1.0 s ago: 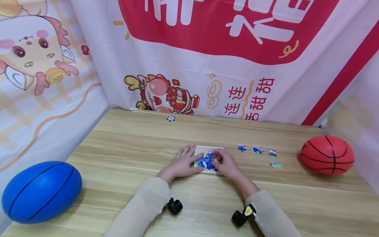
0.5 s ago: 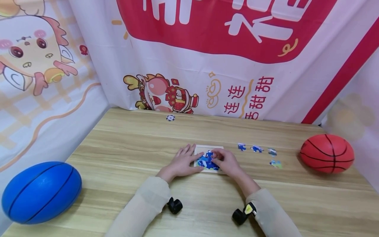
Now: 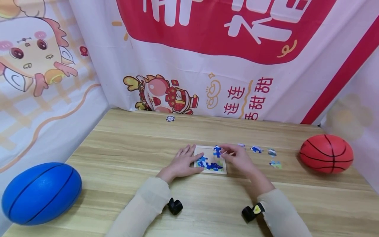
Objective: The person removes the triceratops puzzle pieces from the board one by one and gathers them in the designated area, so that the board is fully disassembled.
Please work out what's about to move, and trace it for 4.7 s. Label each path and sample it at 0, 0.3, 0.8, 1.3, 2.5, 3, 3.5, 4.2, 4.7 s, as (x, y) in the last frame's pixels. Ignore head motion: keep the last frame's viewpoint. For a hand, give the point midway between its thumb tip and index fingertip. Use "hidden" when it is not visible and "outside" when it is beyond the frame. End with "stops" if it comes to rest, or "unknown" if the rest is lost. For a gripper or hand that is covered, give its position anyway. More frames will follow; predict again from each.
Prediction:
dark blue and white puzzle piece: (217, 151) (235, 151) (264, 152) (265, 158) (260, 160) stops
right hand: (217, 150) (234, 150) (263, 152) (263, 157) (259, 158) (260, 155) (241, 145) (203, 155) (200, 158)

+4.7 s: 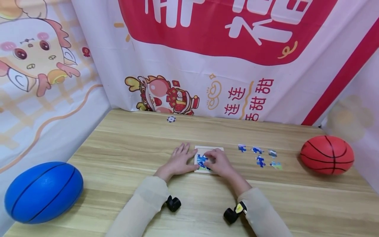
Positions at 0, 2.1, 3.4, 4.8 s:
light blue puzzle piece: (202, 159) (246, 158) hidden (245, 159)
right hand: (201, 158) (245, 157) (224, 162) (217, 167)

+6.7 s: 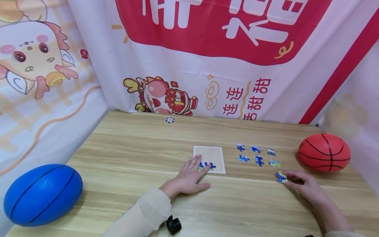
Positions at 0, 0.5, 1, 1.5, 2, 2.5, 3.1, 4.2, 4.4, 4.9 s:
wide dark blue puzzle piece: (210, 166) (210, 166) (210, 166) (210, 166) (209, 166) (209, 166) (209, 165) (219, 157) (231, 158) (262, 165)
right hand: (280, 175) (279, 176) (275, 166) (229, 155) (208, 164) (207, 166) (207, 166) (217, 156) (229, 155) (260, 163)

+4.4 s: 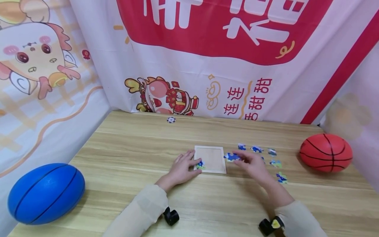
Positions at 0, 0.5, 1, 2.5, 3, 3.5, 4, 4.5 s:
wide dark blue puzzle piece: (232, 157) (263, 165) (268, 173) (264, 174) stops
right hand: (230, 155) (261, 163) (265, 171) (262, 170) (244, 159) (202, 161) (199, 164) (198, 165)

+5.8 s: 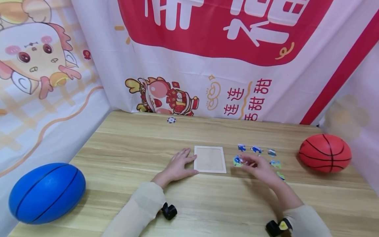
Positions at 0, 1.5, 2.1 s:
blue and green corner puzzle piece: (238, 161) (247, 171) (247, 171)
right hand: (236, 161) (246, 170) (239, 158)

